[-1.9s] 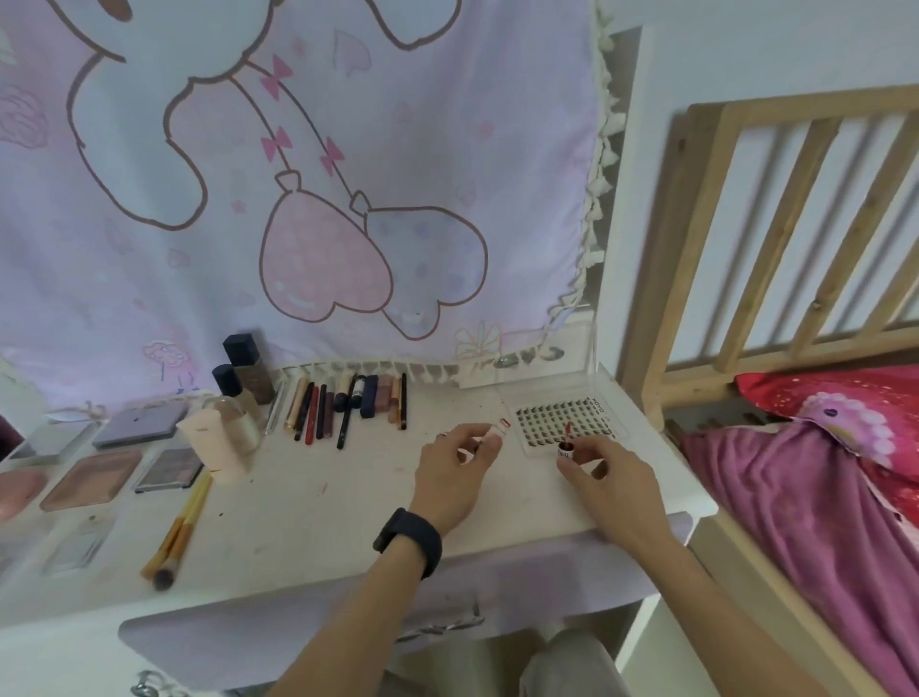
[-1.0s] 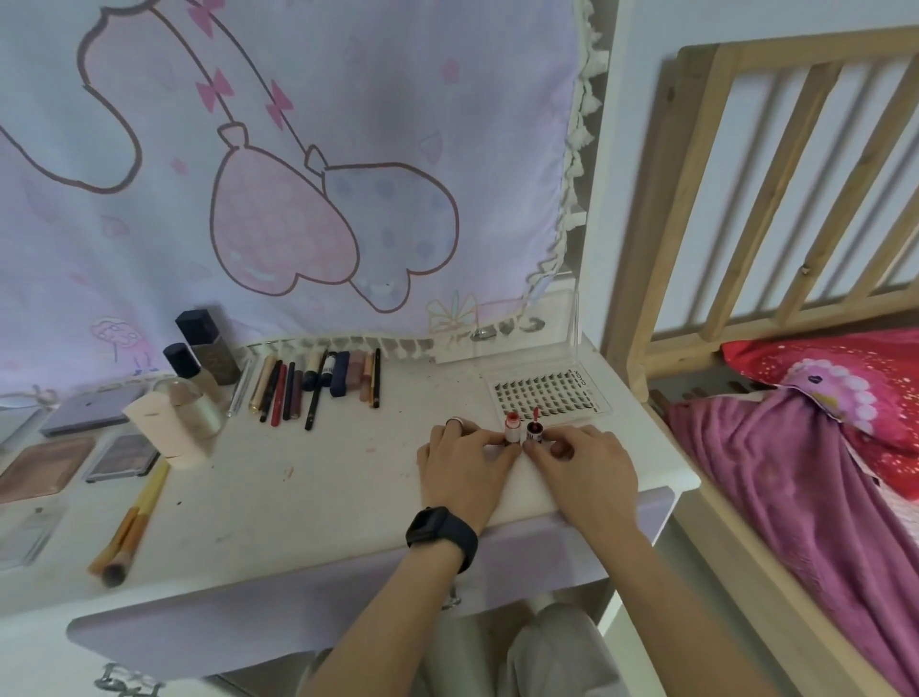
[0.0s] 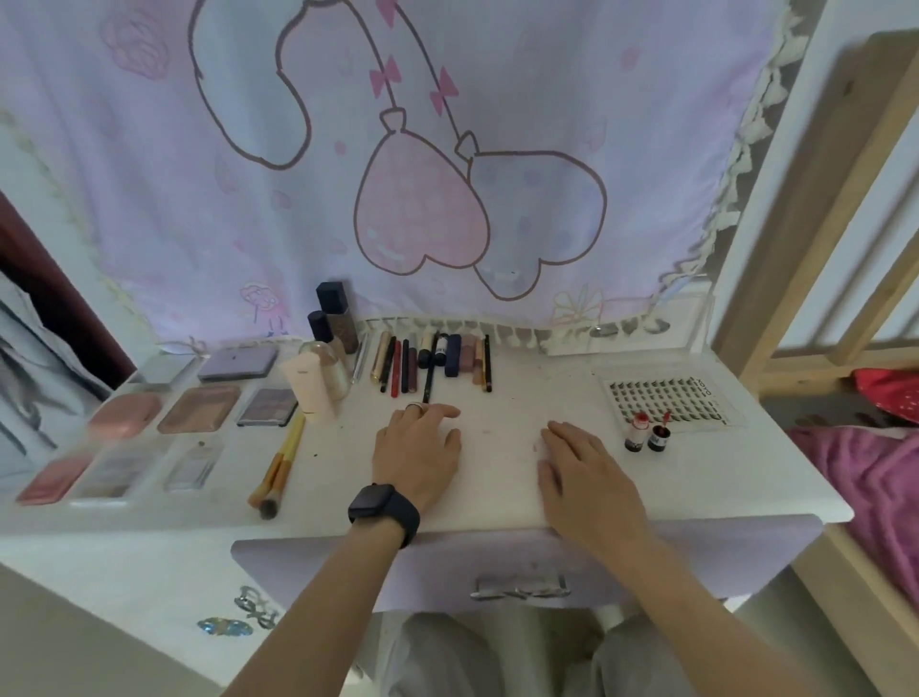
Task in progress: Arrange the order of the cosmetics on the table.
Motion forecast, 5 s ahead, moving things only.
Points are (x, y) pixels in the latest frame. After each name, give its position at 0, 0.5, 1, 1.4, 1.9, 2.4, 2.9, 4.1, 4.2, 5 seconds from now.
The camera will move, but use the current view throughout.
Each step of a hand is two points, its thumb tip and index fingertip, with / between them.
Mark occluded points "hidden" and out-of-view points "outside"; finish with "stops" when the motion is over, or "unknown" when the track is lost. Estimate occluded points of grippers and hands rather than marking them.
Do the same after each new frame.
slim black eyeliner pen: (487, 364) (487, 364) (498, 370) (513, 386) (506, 441) (498, 444) (456, 397) (592, 379) (596, 377) (600, 386)
black eyeliner cap: hidden hidden hidden hidden hidden hidden (564, 434) (737, 420) (733, 423) (716, 420)
left hand: (452, 425)/(455, 406) (497, 375)/(480, 372) (481, 377)/(479, 352) (478, 400)/(481, 403) (470, 433)/(477, 427) (458, 411)/(471, 430) (415, 401)/(428, 405) (587, 393)/(575, 406) (593, 390)/(578, 405) (609, 381)/(607, 381)
right hand: (545, 457)/(547, 426) (544, 458)/(543, 423) (543, 458)/(543, 422) (542, 451)/(555, 411) (556, 446)/(552, 456) (548, 452)/(573, 490) (585, 444)/(570, 469) (724, 437)/(725, 435) (723, 441)/(721, 439) (708, 440)/(708, 439)

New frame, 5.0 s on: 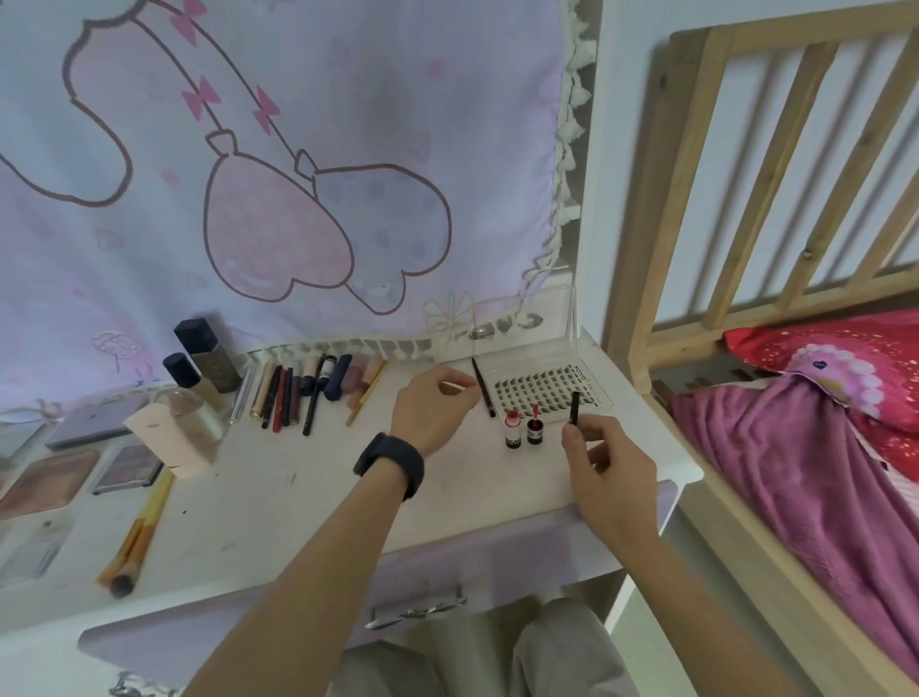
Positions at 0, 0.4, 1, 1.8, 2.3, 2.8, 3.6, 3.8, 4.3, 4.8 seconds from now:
black eyeliner cap: (574, 408) (477, 430) (477, 400) stops
thin yellow makeup brush: (366, 392) (366, 392) (366, 392) (366, 392) (366, 392) (366, 392) (390, 479) (388, 458) (227, 496) (75, 544)
left hand: (478, 385)/(477, 385) (488, 438)/(487, 437) (488, 392)/(474, 396) (459, 395)/(457, 398) (344, 438)/(344, 426) (345, 404)/(337, 418) (332, 484)/(338, 485) (316, 468)/(306, 448) (209, 509)/(220, 504) (31, 548)/(51, 534)
right hand: (570, 429)/(568, 428) (485, 457)/(479, 445) (578, 452)/(595, 434) (579, 454)/(590, 437) (428, 501)/(430, 482) (417, 488)/(425, 461) (420, 470)/(419, 448) (433, 459)/(421, 464) (269, 517)/(255, 528) (291, 518)/(298, 509)

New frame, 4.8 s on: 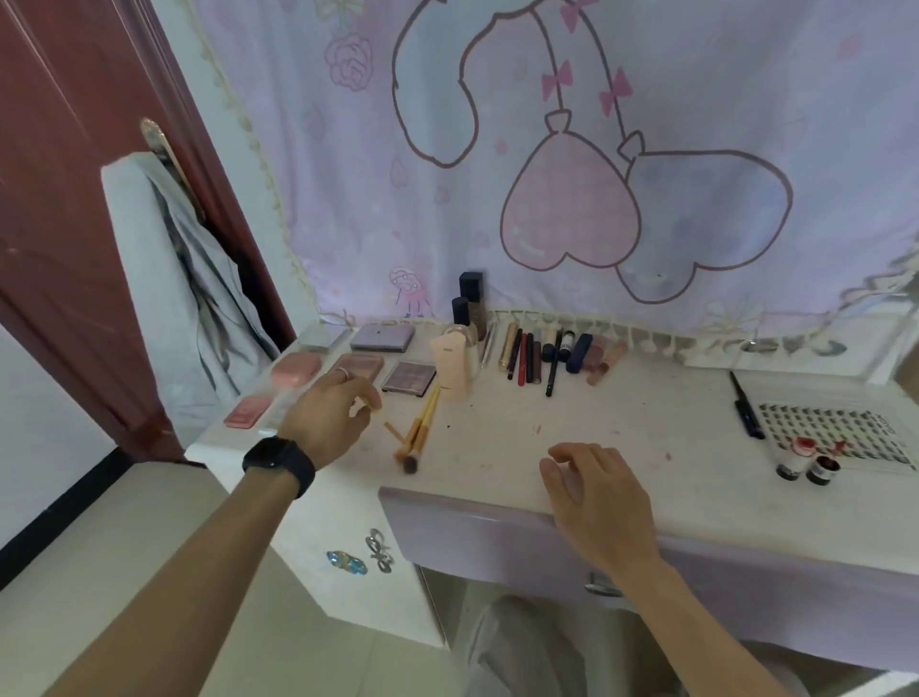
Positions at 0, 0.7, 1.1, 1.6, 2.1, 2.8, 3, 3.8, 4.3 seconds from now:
thin yellow makeup brush: (382, 421) (395, 433) (401, 433) (410, 433) (418, 433) stops
long black eyebrow pencil: (553, 365) (553, 365) (553, 365) (553, 365) (553, 365) (560, 361) (549, 375) (588, 459) (566, 455)
left hand: (364, 413)/(376, 408) (395, 408)/(414, 410) (411, 414)/(412, 422) (448, 412)/(423, 401) (561, 388)/(544, 377) (560, 375)/(542, 385) (543, 380)/(531, 402) (523, 444)/(528, 449) (605, 460)/(598, 456)
right hand: (550, 462)/(551, 457) (553, 465)/(555, 466) (552, 467)/(555, 467) (555, 469)/(553, 469) (645, 478)/(657, 459) (642, 477)/(655, 458) (641, 475)/(655, 453) (685, 433)/(667, 449) (661, 429)/(649, 459)

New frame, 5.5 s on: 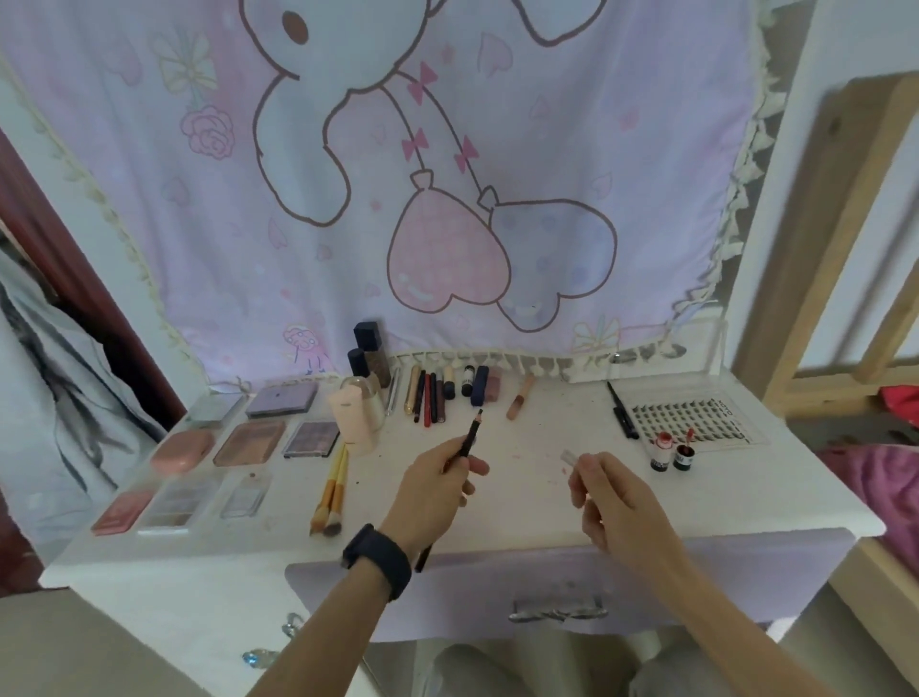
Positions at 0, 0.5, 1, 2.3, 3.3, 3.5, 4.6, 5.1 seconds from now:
long black eyebrow pencil: (449, 489) (553, 436) (561, 414) (556, 399) stops
clear pencil cap: (570, 460) (695, 463) (607, 467) (572, 423) hidden hidden hidden hidden
peach lip gloss tube: (524, 388) (524, 388) (524, 388) (524, 388) (524, 388) (524, 388) (567, 464) (529, 478)
mauve lip gloss cap with wand: (514, 410) (514, 410) (514, 410) (514, 410) (514, 410) (514, 410) (528, 462) (510, 436)
left hand: (460, 456)/(480, 441) (565, 407)/(553, 400) (578, 413)/(565, 399) (566, 429)/(564, 409) (521, 406)/(507, 401) (514, 394)/(502, 386) (526, 465)/(525, 451) (526, 455)/(537, 454)
right hand: (581, 460)/(576, 495) (699, 471)/(696, 486) (616, 469)/(609, 468) (585, 426)/(576, 428) (594, 508)/(589, 486) (595, 509)/(589, 485) (595, 452)/(585, 480) (548, 473)/(545, 508)

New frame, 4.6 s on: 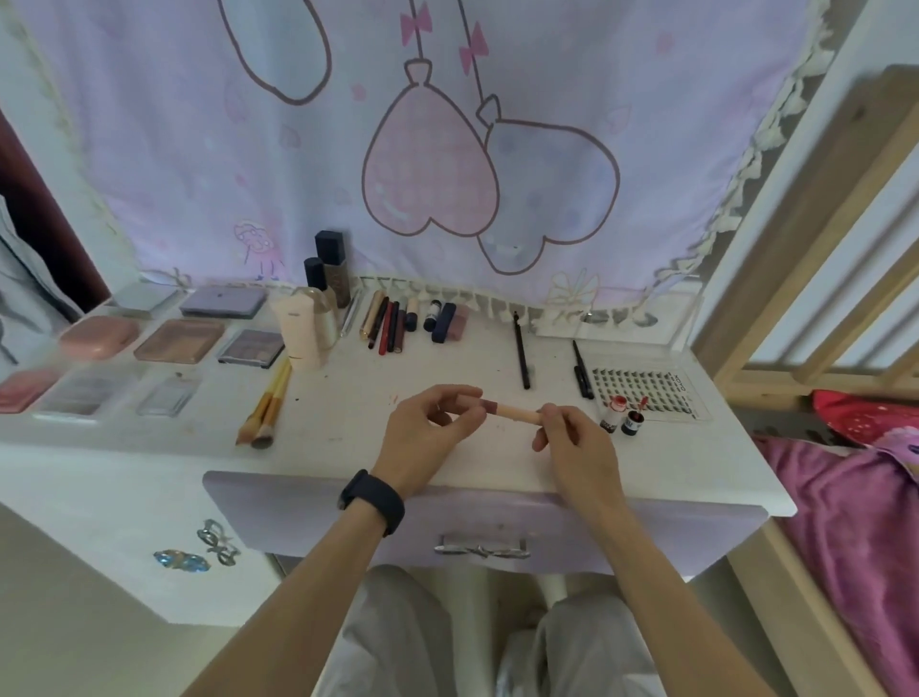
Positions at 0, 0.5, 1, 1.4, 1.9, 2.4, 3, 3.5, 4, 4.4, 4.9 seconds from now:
peach lip gloss tube: (518, 414) (478, 422) (472, 416) (480, 444) (477, 434) (478, 432) (477, 429) (470, 415) (467, 414) (461, 410) (454, 402)
mauve lip gloss cap with wand: (481, 405) (467, 376) (513, 421) (512, 442) (508, 429) (508, 427) (514, 424) (522, 414) stops
left hand: (479, 406)/(480, 392) (481, 397)/(492, 397) (496, 405)/(493, 410) (476, 409)/(451, 451) (471, 394)/(452, 447) (470, 393)/(455, 446) (466, 392)/(453, 445) (478, 413)/(478, 399) (475, 409)/(478, 400) (467, 401)/(472, 399) (450, 385)/(459, 395)
right hand: (551, 404)/(535, 430) (500, 418)/(491, 451) (528, 393)/(502, 428) (529, 411)/(542, 462) (520, 404)/(517, 450) (521, 415)/(517, 423) (528, 404)/(522, 411) (534, 412)/(531, 408) (530, 412)/(528, 393) (534, 416)/(531, 407) (530, 422)/(516, 403)

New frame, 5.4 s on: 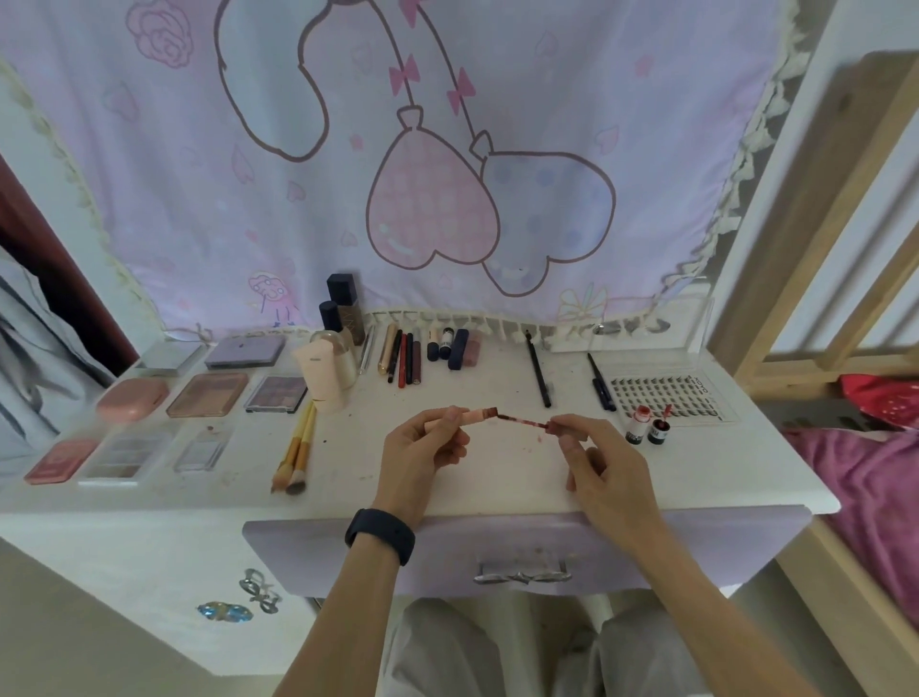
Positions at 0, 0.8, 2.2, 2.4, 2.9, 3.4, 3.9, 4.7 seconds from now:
peach lip gloss tube: (465, 418) (496, 397) (628, 449) (628, 451) (631, 452) (633, 453) (620, 439) (620, 439)
mauve lip gloss cap with wand: (559, 428) (622, 460) (630, 462) stops
left hand: (451, 413)/(465, 413) (482, 400)/(494, 411) (629, 445)/(614, 475) (624, 439)/(615, 471) (625, 443)/(618, 468) (617, 448)/(618, 471) (510, 421)/(504, 407) (481, 348)/(465, 342)
right hand: (569, 440)/(554, 423) (627, 466)/(627, 460) (634, 472)/(638, 463) (636, 474)/(639, 463) (639, 476)/(637, 463) (645, 483)/(640, 464) (588, 484)/(586, 457) (504, 460)/(517, 424)

